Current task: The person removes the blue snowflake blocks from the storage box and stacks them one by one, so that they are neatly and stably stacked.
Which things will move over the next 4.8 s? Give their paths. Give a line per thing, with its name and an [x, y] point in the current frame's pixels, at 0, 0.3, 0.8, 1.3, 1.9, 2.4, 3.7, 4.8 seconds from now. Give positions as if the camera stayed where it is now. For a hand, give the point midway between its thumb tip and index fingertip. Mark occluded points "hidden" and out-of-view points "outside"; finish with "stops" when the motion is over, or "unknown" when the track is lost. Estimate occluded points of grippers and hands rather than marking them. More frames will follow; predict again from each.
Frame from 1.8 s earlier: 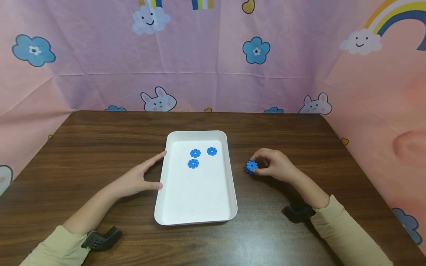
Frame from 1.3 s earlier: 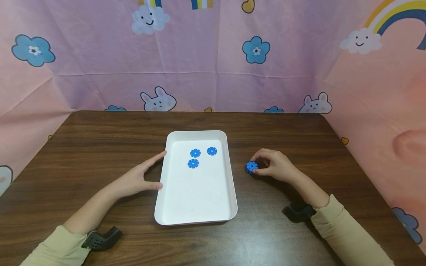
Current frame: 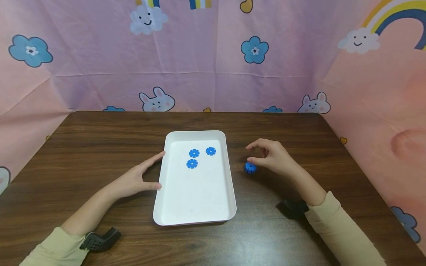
blue snowflake block: [192, 163] [192, 163] [192, 163] [192, 163] [192, 163] [192, 164] [194, 162] [214, 161]
right hand: [240, 155] [229, 153] [209, 156] [193, 163] [186, 164] [184, 166] [185, 163] [206, 163]

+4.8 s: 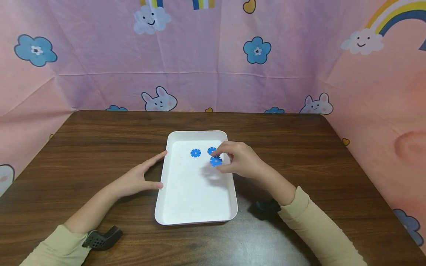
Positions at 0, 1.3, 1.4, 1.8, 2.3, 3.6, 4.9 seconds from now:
blue snowflake block: [216, 161] [249, 163] [251, 163] [254, 164] [253, 164] [251, 169] [251, 169]
right hand: [207, 163] [241, 164] [242, 164] [247, 164] [247, 166] [246, 160] [203, 148]

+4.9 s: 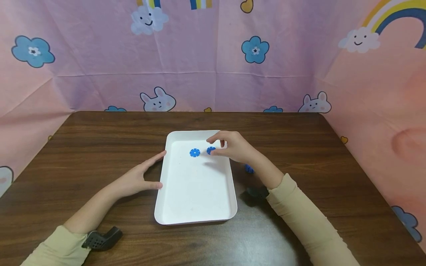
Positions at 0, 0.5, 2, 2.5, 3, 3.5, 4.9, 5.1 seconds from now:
blue snowflake block: [194, 153] [194, 153] [196, 154] [195, 152] [202, 146] [217, 152] [250, 162] [251, 163]
right hand: [202, 148] [191, 149] [187, 155] [187, 154] [195, 149] [210, 153] [242, 163] [243, 164]

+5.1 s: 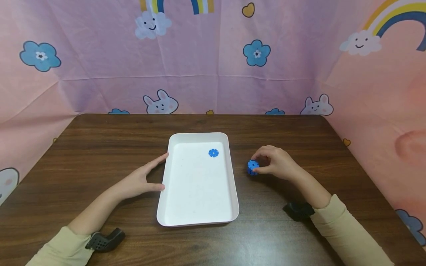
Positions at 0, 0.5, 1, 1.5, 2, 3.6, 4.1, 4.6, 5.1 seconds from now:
right hand: [245, 166] [246, 167] [246, 167] [246, 168] [245, 163] [207, 149] [204, 153] stops

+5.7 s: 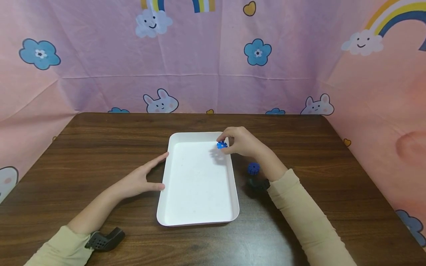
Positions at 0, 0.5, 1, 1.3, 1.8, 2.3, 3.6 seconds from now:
blue snowflake block: [222, 146] [231, 149] [241, 154] [247, 158] [252, 162] [254, 165] hidden
right hand: [212, 147] [222, 150] [232, 156] [237, 159] [243, 163] [244, 166] unknown

